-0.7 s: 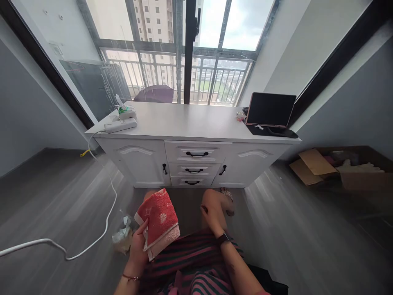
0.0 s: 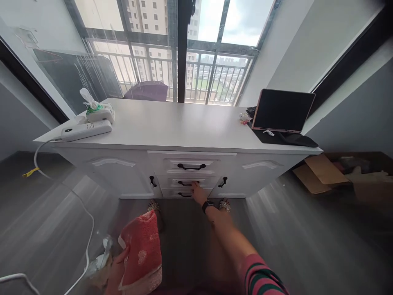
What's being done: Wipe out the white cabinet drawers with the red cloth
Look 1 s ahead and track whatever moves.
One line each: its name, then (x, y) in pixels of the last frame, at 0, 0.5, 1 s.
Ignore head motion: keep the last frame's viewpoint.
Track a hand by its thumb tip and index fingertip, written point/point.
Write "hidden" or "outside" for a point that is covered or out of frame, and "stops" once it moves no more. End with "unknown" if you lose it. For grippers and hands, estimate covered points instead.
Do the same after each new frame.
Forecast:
red patterned cloth: (134, 260) (136, 251) (136, 248)
white drawer with black handle: (189, 182) (190, 187) (191, 210)
right hand: (192, 191)/(189, 184) (189, 199)/(187, 191) (190, 222)/(187, 217)

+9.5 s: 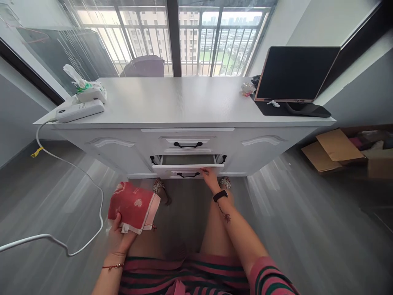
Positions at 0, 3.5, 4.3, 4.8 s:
red patterned cloth: (133, 206) (176, 269) (197, 205) (183, 200)
left hand: (124, 214)/(122, 204) (155, 276)/(162, 239) (190, 213)/(197, 199) (173, 219)/(178, 192)
right hand: (201, 171)/(199, 170) (187, 267)/(188, 248) (210, 226)/(208, 190) (196, 205)/(199, 205)

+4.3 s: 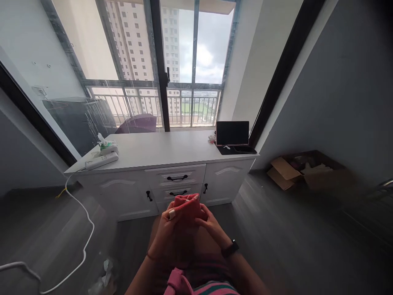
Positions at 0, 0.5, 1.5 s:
red patterned cloth: (186, 210) (179, 201) (180, 213)
left hand: (183, 210)/(186, 206) (175, 209)/(177, 198) (168, 208)/(161, 196)
right hand: (194, 221)/(193, 204) (185, 203)/(186, 202) (184, 214)/(182, 207)

